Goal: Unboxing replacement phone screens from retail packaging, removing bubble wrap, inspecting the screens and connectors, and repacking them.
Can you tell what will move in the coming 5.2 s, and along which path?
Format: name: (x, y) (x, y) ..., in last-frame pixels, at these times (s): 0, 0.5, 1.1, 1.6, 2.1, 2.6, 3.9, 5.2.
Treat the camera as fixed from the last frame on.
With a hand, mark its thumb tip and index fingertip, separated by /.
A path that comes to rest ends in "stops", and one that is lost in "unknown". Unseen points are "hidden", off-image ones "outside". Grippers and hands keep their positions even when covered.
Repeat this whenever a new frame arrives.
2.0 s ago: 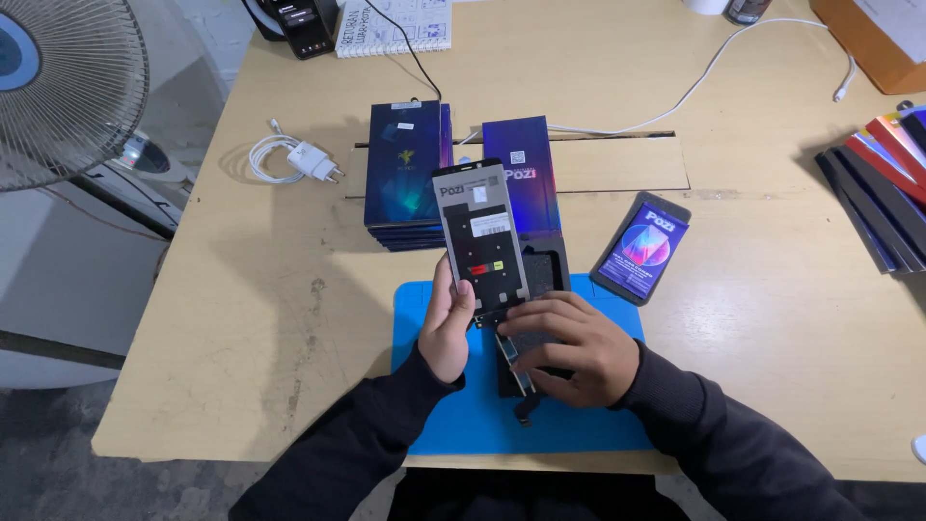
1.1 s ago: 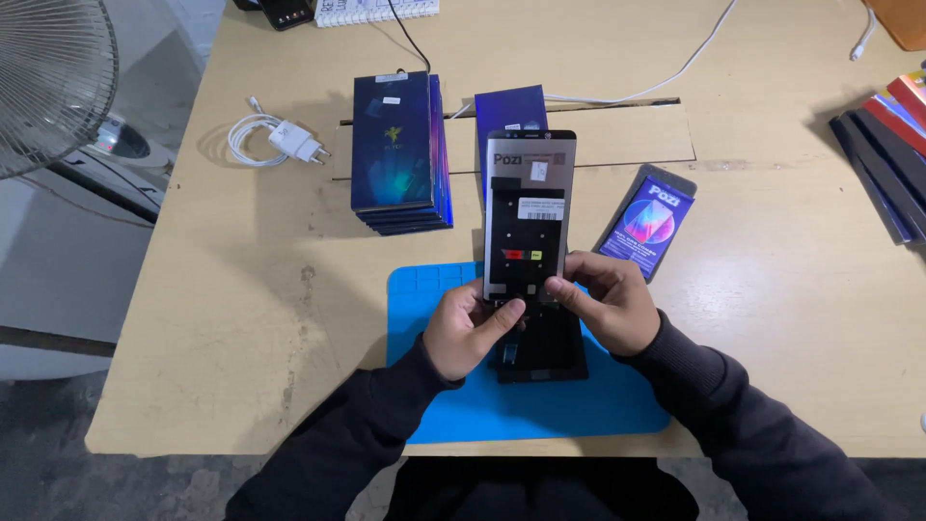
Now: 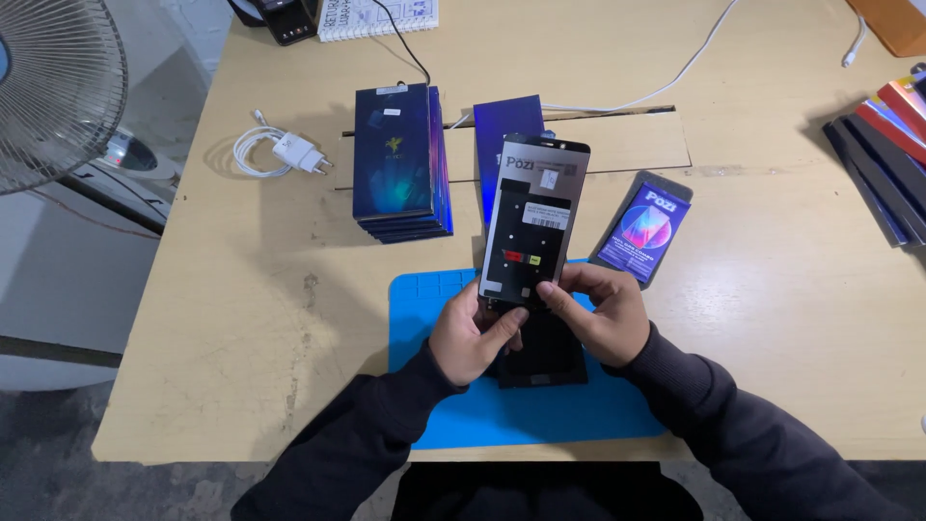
Pozi replacement phone screen: (531, 221) (585, 180) (595, 168) (566, 187) (570, 185) (522, 231) (511, 266) (530, 277)
left hand: (524, 311)/(520, 303) (525, 318)/(520, 283) (529, 336)/(538, 321) (543, 389)/(552, 367) (545, 389)/(554, 364) (474, 298)/(443, 254) (499, 309)/(494, 280) (506, 313)/(505, 265)
right hand: (537, 284)/(540, 287) (584, 243)/(581, 248) (598, 225)/(594, 223) (589, 233)/(582, 232) (591, 234)/(584, 230) (549, 286)/(546, 289) (524, 305)/(506, 302) (514, 333)/(516, 264)

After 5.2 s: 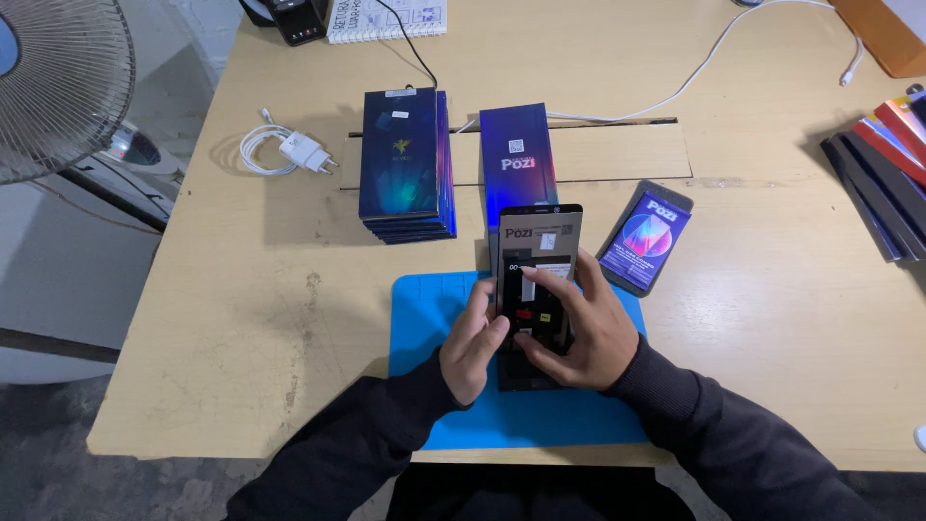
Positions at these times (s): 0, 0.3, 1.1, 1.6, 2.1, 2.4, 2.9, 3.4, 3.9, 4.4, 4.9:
Pozi replacement phone screen: (537, 281) (535, 286) (532, 289) (531, 289) (532, 287) (534, 287) (526, 291) stops
left hand: (512, 316)/(513, 268) (503, 320)/(514, 292) (503, 320)/(512, 301) (502, 318)/(511, 301) (502, 319)/(508, 303) (504, 326)/(509, 304) (513, 329)/(501, 307) (512, 331)/(505, 302) (514, 329)/(511, 296) stops
right hand: (519, 336)/(524, 268) (516, 335)/(524, 271) (514, 339)/(518, 275) (515, 339)/(519, 274) (516, 339)/(519, 275) (516, 340)/(519, 276) (515, 343)/(516, 281) stops

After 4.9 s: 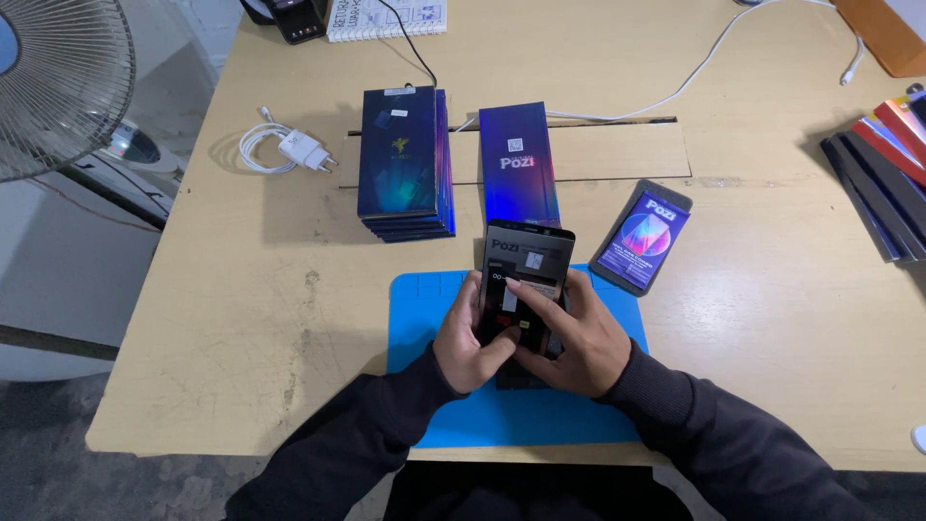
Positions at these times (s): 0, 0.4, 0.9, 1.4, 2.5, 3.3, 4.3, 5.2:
Pozi replacement phone screen: (522, 289) (524, 289) (526, 287) (552, 371) (532, 309) (533, 309) (533, 309) hidden
black foam insert with Pozi card: (641, 237) (641, 237) (641, 237) (641, 237) (641, 237) (624, 256) (557, 300) (528, 308)
left hand: (516, 330)/(513, 295) (517, 331)/(516, 296) (532, 321)/(520, 282) (522, 400)/(548, 339) (512, 333)/(509, 304) (515, 333)/(507, 310) (516, 311)/(510, 269) (529, 342)/(523, 293)
right hand: (512, 340)/(508, 278) (513, 341)/(511, 280) (516, 341)/(514, 274) (573, 341)/(564, 324) (547, 286)/(551, 230) (653, 226)/(661, 196) (585, 245)/(584, 220) (549, 320)/(541, 261)

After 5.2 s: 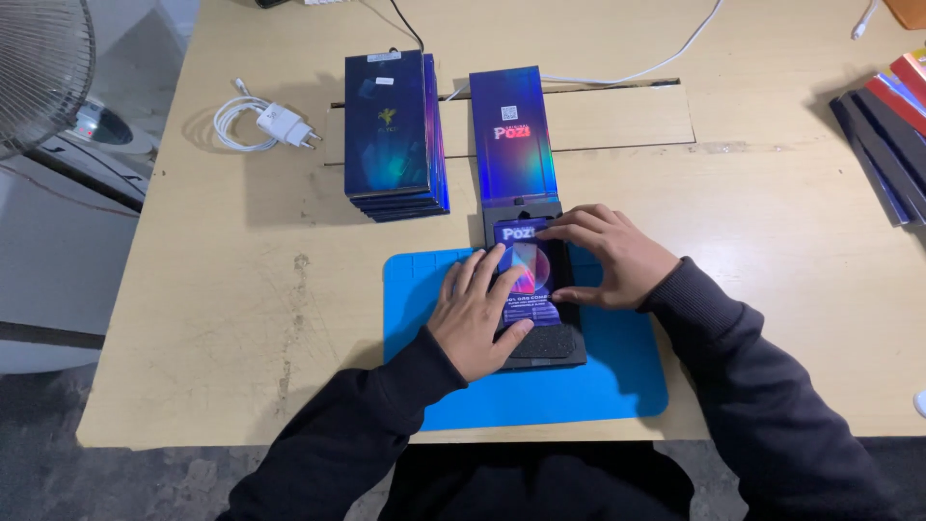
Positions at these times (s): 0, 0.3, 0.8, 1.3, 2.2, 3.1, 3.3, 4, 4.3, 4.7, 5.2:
holographic Pozi flip-lid box: (522, 214) (522, 214) (522, 214) (522, 214) (522, 217) (542, 291) (540, 274) (595, 230) (875, 85) outside outside
left hand: (530, 322)/(522, 271) (529, 323)/(523, 269) (540, 330)/(527, 259) (540, 340)/(550, 288) (537, 322)/(549, 276) (512, 281)/(488, 254) (510, 282)/(484, 237) (468, 272)/(533, 263) (458, 262)/(519, 252) (461, 256)/(519, 256) (476, 262)/(505, 250)
right hand: (549, 298)/(540, 237) (563, 273)/(559, 229) (556, 257)/(553, 229) (559, 260)/(560, 242) (557, 222)/(552, 179) (583, 235)/(583, 227) (555, 251)/(564, 213) (549, 279)/(554, 203) (735, 174)/(778, 73) outside (732, 166)/(733, 122)

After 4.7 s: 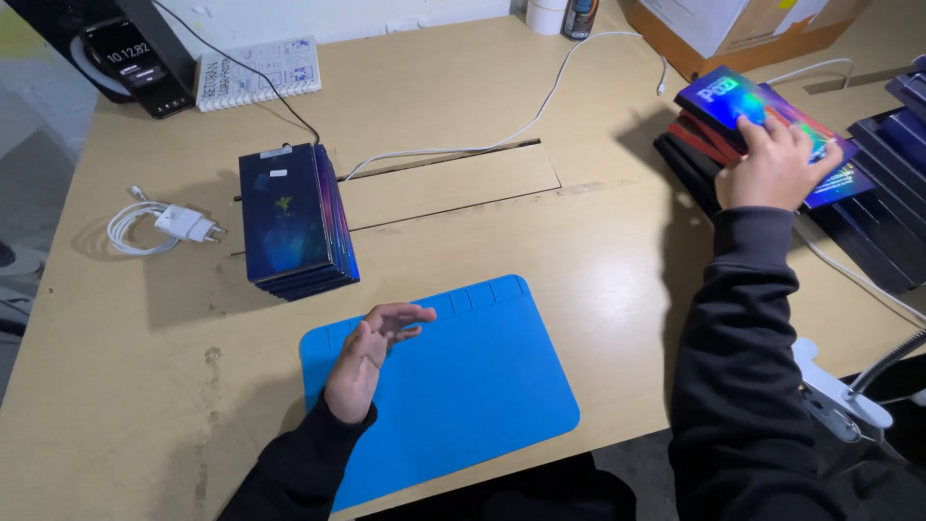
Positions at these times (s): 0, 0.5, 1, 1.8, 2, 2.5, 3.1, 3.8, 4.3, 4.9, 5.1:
holographic Pozi flip-lid box: (755, 124) (698, 110) stops
dark blue box with gold bee logo: (284, 211) (284, 211) (279, 220) (453, 279) (445, 285) (447, 296) (433, 306) (440, 304) (445, 309) (452, 318) (453, 319)
left hand: (361, 322)/(419, 312) (373, 325)/(405, 308) (336, 286)/(272, 265) (430, 365)/(406, 313) (436, 365)/(397, 302) (428, 353)/(402, 299) (410, 347)/(382, 281) (407, 341)/(398, 287) (426, 360)/(400, 287) (440, 392)/(404, 300) (439, 386)/(402, 293)
right hand: (747, 167)/(739, 125) (590, 205)/(582, 170) (490, 300)/(481, 283) (529, 244)/(508, 251) (521, 258)/(498, 239) (519, 260)/(507, 244) (494, 281)/(496, 265) (498, 263)/(515, 267) (497, 270)/(500, 265) (526, 247)/(506, 265) (529, 254)/(511, 271)

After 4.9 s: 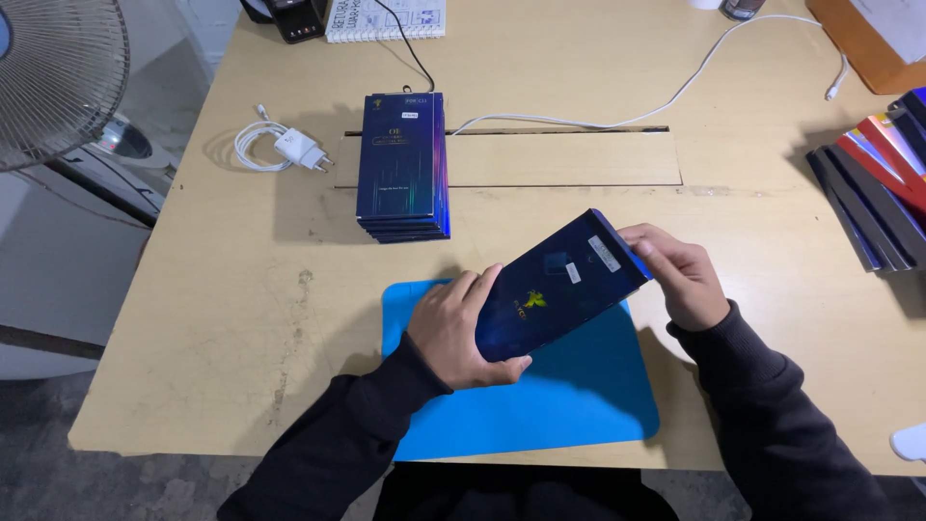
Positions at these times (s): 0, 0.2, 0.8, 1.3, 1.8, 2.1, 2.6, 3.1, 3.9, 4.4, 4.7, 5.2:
dark blue box with gold bee logo: (538, 295) (540, 297) (539, 305) (525, 310) (524, 318) (523, 316) (523, 316) (515, 295) (512, 297) (435, 292) stops
bubble-wrapped phone screen: hidden hidden hidden hidden hidden hidden hidden (623, 262) (741, 188) (536, 259) (515, 309) (508, 308)
left hand: (517, 366)/(498, 266) (517, 359)/(500, 259) (513, 368)/(508, 266) (531, 357)/(512, 261) (513, 350)/(524, 277) (511, 341)/(524, 277) (514, 349)/(523, 272) (512, 335)/(504, 252) (519, 343)/(495, 256) (537, 348)/(477, 243) (539, 374)/(516, 261) (515, 340)/(534, 276)
right hand: (640, 240)/(612, 254) (643, 248)/(616, 261) (633, 286)/(621, 278) (608, 310)/(594, 292) (613, 314)/(607, 312) (607, 314)/(605, 310) (600, 302)/(604, 303) (648, 257)/(655, 256) (821, 191)/(819, 212) (600, 264)/(615, 232) (566, 306)/(574, 261) (583, 277)/(567, 282)

